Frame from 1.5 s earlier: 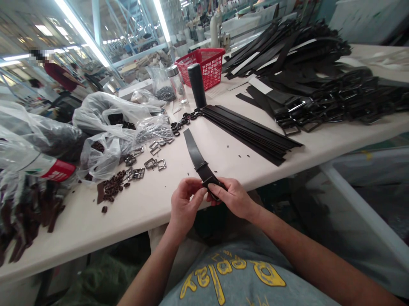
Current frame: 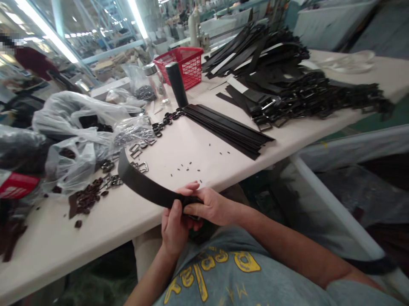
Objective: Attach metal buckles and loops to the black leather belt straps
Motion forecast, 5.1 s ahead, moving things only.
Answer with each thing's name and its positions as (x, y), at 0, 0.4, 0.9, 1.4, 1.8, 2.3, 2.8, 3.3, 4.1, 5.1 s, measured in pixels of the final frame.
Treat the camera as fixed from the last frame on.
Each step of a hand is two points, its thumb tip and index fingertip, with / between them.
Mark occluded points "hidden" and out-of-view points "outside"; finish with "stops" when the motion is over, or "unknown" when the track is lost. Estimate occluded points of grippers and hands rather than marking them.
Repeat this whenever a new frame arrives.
black leather strap with buckle: (153, 192) (161, 181) (169, 168) (275, 45) (264, 76) hidden hidden hidden hidden hidden
black leather belt strap: hidden hidden hidden hidden hidden (234, 121) (230, 116) (194, 199) (194, 204) (217, 171)

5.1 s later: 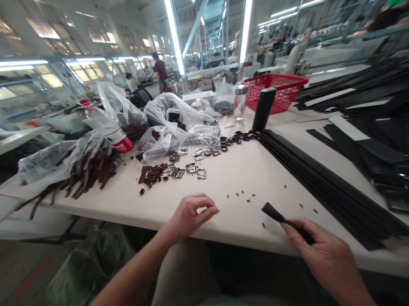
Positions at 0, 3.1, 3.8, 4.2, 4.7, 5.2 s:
black leather belt strap: (291, 225) (298, 226) (361, 252) (335, 240) (277, 243) (268, 266)
bunch of black belt loops: (239, 138) (247, 170) (232, 174) (225, 175) stops
black leather belt loop: hidden hidden (268, 192) (273, 192) (250, 215) (239, 246)
left hand: (219, 210)/(218, 216) (249, 172)/(253, 165) (247, 183)/(247, 181) (274, 198)/(276, 195) (249, 215)/(247, 207) (244, 240)/(247, 234)
right hand: (288, 225)/(288, 227) (291, 220)/(292, 227) (307, 176)/(309, 185) (319, 233)/(321, 239) (274, 239)/(275, 240) (263, 264)/(262, 264)

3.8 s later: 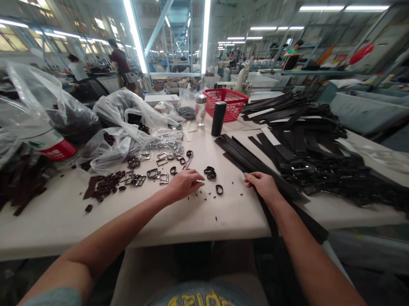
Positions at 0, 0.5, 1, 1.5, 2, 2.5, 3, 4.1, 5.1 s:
black leather belt strap: (272, 223) (256, 219) (221, 231) (213, 253) (218, 250) (211, 246) (214, 249) (231, 242) (224, 247)
black leather belt loop: (219, 190) (222, 189) (201, 213) (190, 243) (202, 239) (203, 239) (215, 251) hidden hidden
left hand: (203, 183)/(204, 182) (223, 194)/(225, 191) (200, 213)/(201, 206) (195, 236)/(199, 230) (204, 232)/(213, 232) (198, 230)/(208, 226) (199, 233)/(198, 218) (173, 193)/(174, 193) (161, 178)/(161, 181)
right hand: (244, 173)/(246, 180) (248, 216)/(249, 220) (219, 229)/(220, 229) (210, 253)/(210, 253) (216, 252)/(215, 251) (212, 253)/(210, 251) (220, 255)/(218, 258) (225, 242)/(226, 235) (220, 248)/(220, 239)

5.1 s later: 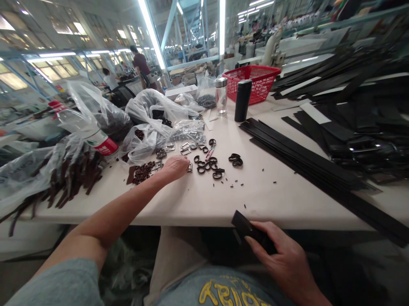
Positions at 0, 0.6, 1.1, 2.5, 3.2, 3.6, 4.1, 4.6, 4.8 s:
black leather belt strap: (256, 235) (256, 236) (255, 231) (256, 218) (250, 218) (250, 222) (247, 236) (246, 241) (238, 231)
metal belt buckle: (189, 167) (188, 169) (182, 170) (244, 213) (244, 211) (241, 211) (242, 216) (243, 217) (230, 210)
left hand: (186, 167)/(187, 170) (192, 169)/(190, 168) (183, 168)/(186, 167) (231, 213)/(230, 192) (245, 219)/(232, 196) (236, 214)/(229, 203) (237, 225)/(240, 221) (239, 231)/(242, 224) (226, 211)/(227, 210)
right hand: (251, 236)/(251, 227) (252, 237)/(251, 229) (250, 233)/(250, 225) (246, 221)/(247, 212) (248, 219)/(247, 212) (243, 230)/(246, 229) (243, 233)/(240, 245) (238, 228)/(242, 245) (234, 241)/(234, 244)

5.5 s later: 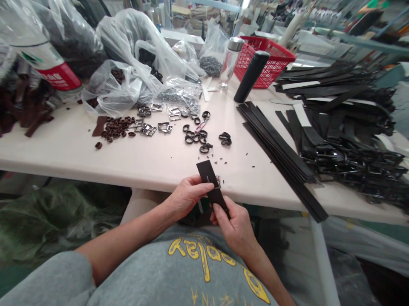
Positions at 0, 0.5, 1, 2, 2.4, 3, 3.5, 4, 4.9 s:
black leather belt strap: (215, 194) (217, 195) (216, 199) (223, 217) (224, 222) (229, 242) (262, 170) (269, 168) (271, 154)
black leather belt loop: hidden hidden hidden hidden hidden hidden (262, 171) (262, 177) (270, 163)
metal belt buckle: (215, 184) (218, 188) (216, 188) (221, 197) (214, 201) (228, 239) (243, 191) (251, 200) (256, 193)
left hand: (215, 186)/(216, 182) (218, 187)/(220, 185) (214, 183)/(215, 175) (223, 200)/(227, 187) (212, 197)/(217, 190) (223, 240)/(226, 245) (245, 199)/(241, 196) (253, 206)/(246, 205) (202, 157)/(200, 159)
right hand: (216, 205)/(213, 211) (216, 205)/(214, 212) (214, 208)/(213, 217) (222, 203)/(214, 211) (218, 209)/(219, 228) (250, 242)/(260, 252) (274, 181)/(266, 181) (251, 200)/(237, 187) (263, 179)/(253, 181)

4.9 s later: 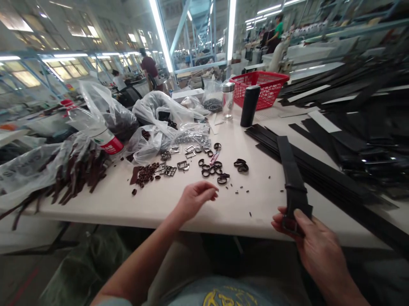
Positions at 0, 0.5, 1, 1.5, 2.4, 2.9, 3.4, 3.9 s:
black leather belt strap: (292, 177) (286, 181) (282, 185) (279, 187) (273, 187) (269, 185) (260, 182) (263, 183)
black leather belt loop: (295, 187) (287, 193) (281, 195) (275, 197) (272, 198) (268, 198) (262, 198) (267, 200)
metal belt buckle: (291, 227) (282, 231) (277, 233) hidden hidden hidden hidden hidden
black leather belt loop: hidden (204, 171) (250, 200) (263, 212) (278, 218) (277, 219) (271, 218) (278, 222)
left hand: (218, 192)/(218, 193) (209, 175)/(208, 176) (249, 200)/(249, 197) (269, 210)/(268, 205) (277, 224)/(270, 215) (277, 225)/(270, 216) (271, 222)/(276, 218) (275, 222)/(276, 222)
right hand: (292, 208)/(284, 211) (282, 217)/(271, 217) (276, 224)/(266, 232) (268, 224)/(263, 233) (265, 224)/(262, 234) (263, 225)/(262, 238) (264, 228)/(257, 234) (264, 228)/(261, 236)

